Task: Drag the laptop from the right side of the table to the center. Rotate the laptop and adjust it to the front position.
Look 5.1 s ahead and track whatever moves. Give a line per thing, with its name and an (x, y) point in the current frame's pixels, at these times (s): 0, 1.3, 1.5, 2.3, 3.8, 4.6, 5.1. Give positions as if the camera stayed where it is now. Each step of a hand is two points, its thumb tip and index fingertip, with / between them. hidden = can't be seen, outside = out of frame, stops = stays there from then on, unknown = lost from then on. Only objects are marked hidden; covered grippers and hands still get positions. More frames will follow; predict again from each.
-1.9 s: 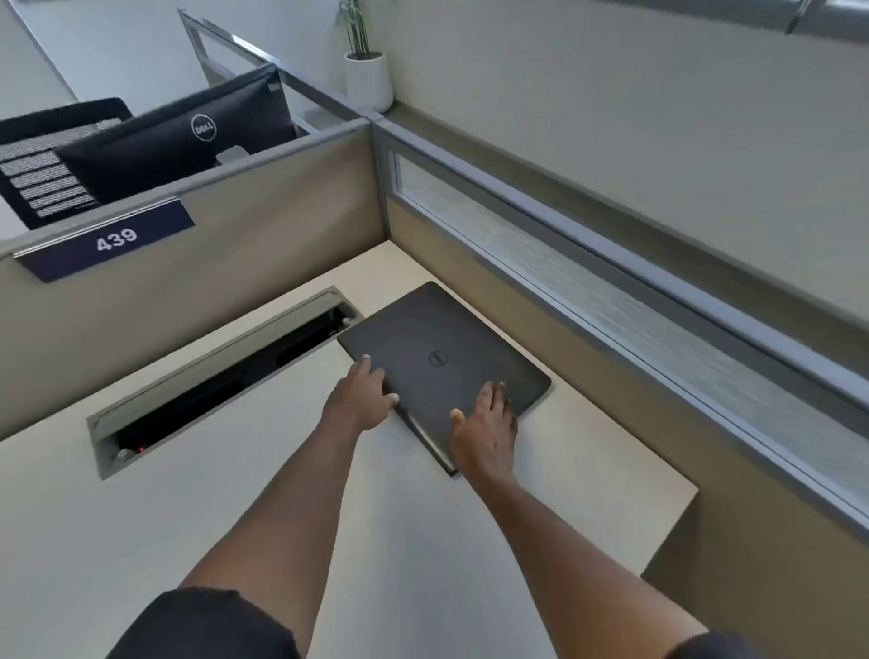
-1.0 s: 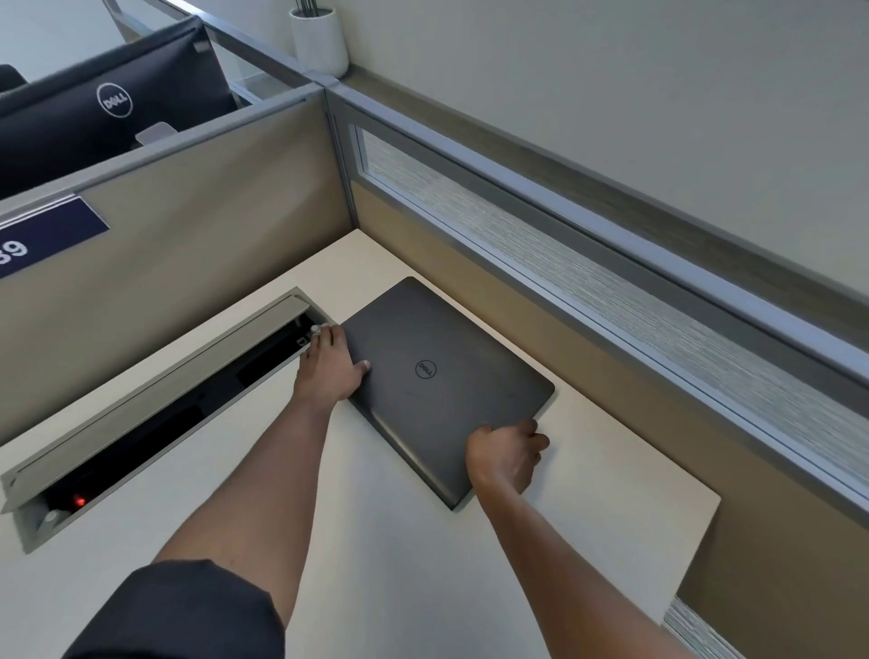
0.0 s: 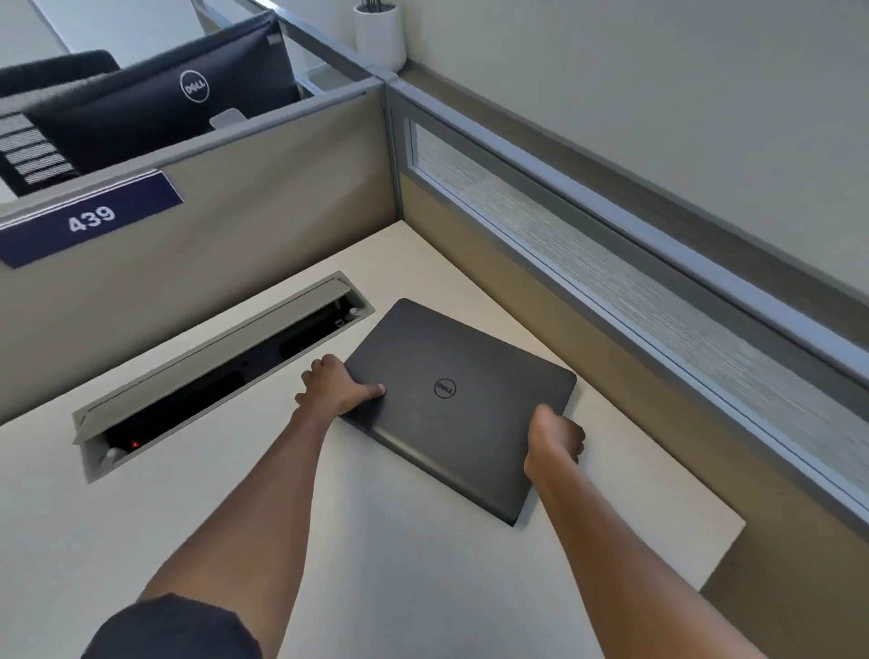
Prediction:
dark gray Dell laptop: (447, 397) (237, 514) (241, 513) (233, 524) (242, 516) (248, 537) (233, 545)
left hand: (381, 393)/(332, 373) (168, 630)/outside (181, 631)/outside outside (271, 590)/(281, 595) (194, 608)/(165, 636) (135, 575)/(133, 553)
right hand: (539, 414)/(546, 428) (312, 416)/(332, 417) (317, 418)/(342, 412) (309, 442)/(322, 410) (214, 473)/(233, 423) (274, 469)/(310, 452) (296, 516)/(338, 512)

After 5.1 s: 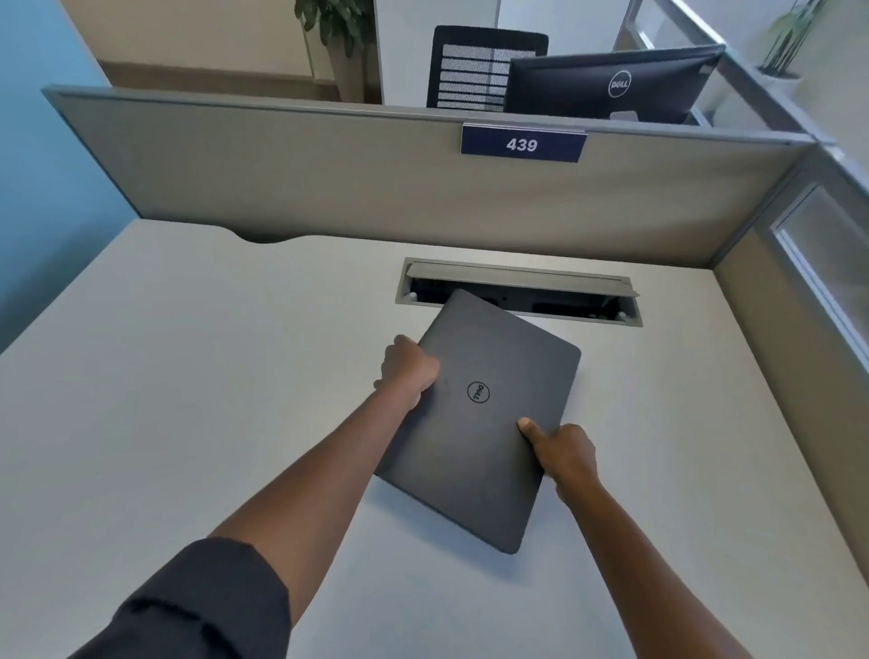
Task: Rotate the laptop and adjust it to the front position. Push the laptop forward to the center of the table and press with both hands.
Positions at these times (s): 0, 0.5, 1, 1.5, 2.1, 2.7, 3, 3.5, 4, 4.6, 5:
dark gray Dell laptop: (478, 402) (476, 399) (470, 392) (468, 390) (468, 386) stops
left hand: (422, 371)/(419, 360) (435, 348)/(448, 339) (449, 336)/(472, 327) (458, 337)/(477, 329) (445, 400)/(431, 365) (401, 455)/(358, 399) (401, 453)/(358, 392) (401, 446)/(360, 384) (400, 447)/(363, 384) (397, 448)/(365, 387) (400, 414)/(373, 377)
right hand: (521, 420)/(540, 444) (511, 434)/(517, 470) (475, 435)/(478, 463) (465, 437)/(464, 453) (496, 459)/(501, 479) (549, 454)/(580, 420) (539, 459)/(571, 435) (540, 460)/(571, 443) (544, 460)/(572, 444) (545, 462)/(570, 446) (533, 444)/(568, 414)

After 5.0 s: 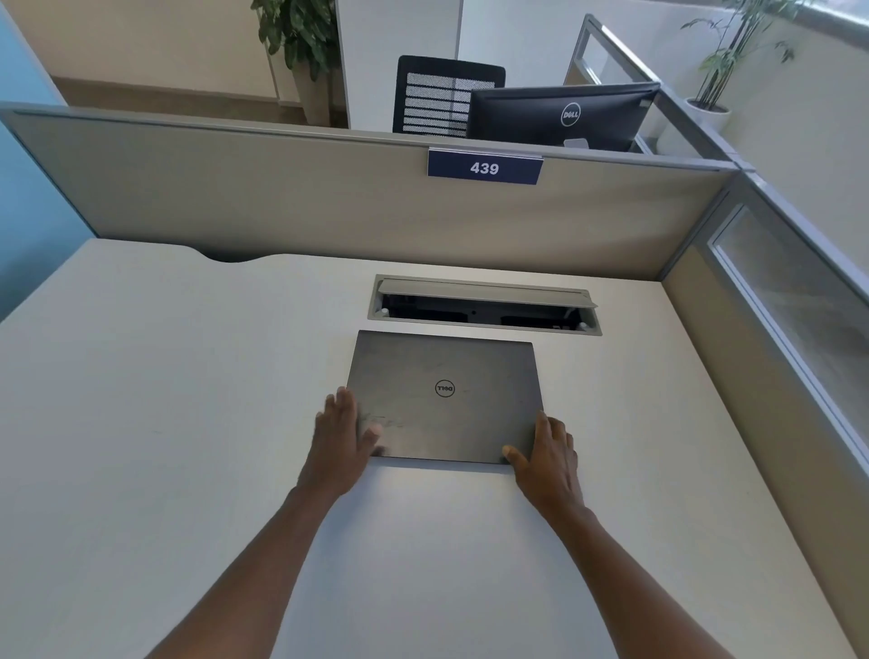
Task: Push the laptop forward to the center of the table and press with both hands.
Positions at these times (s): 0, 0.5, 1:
left hand: (376, 427)/(347, 390) (437, 408)/(425, 376) (434, 412)/(424, 379)
right hand: (505, 450)/(537, 419) (451, 406)/(472, 379) (445, 411)/(469, 382)

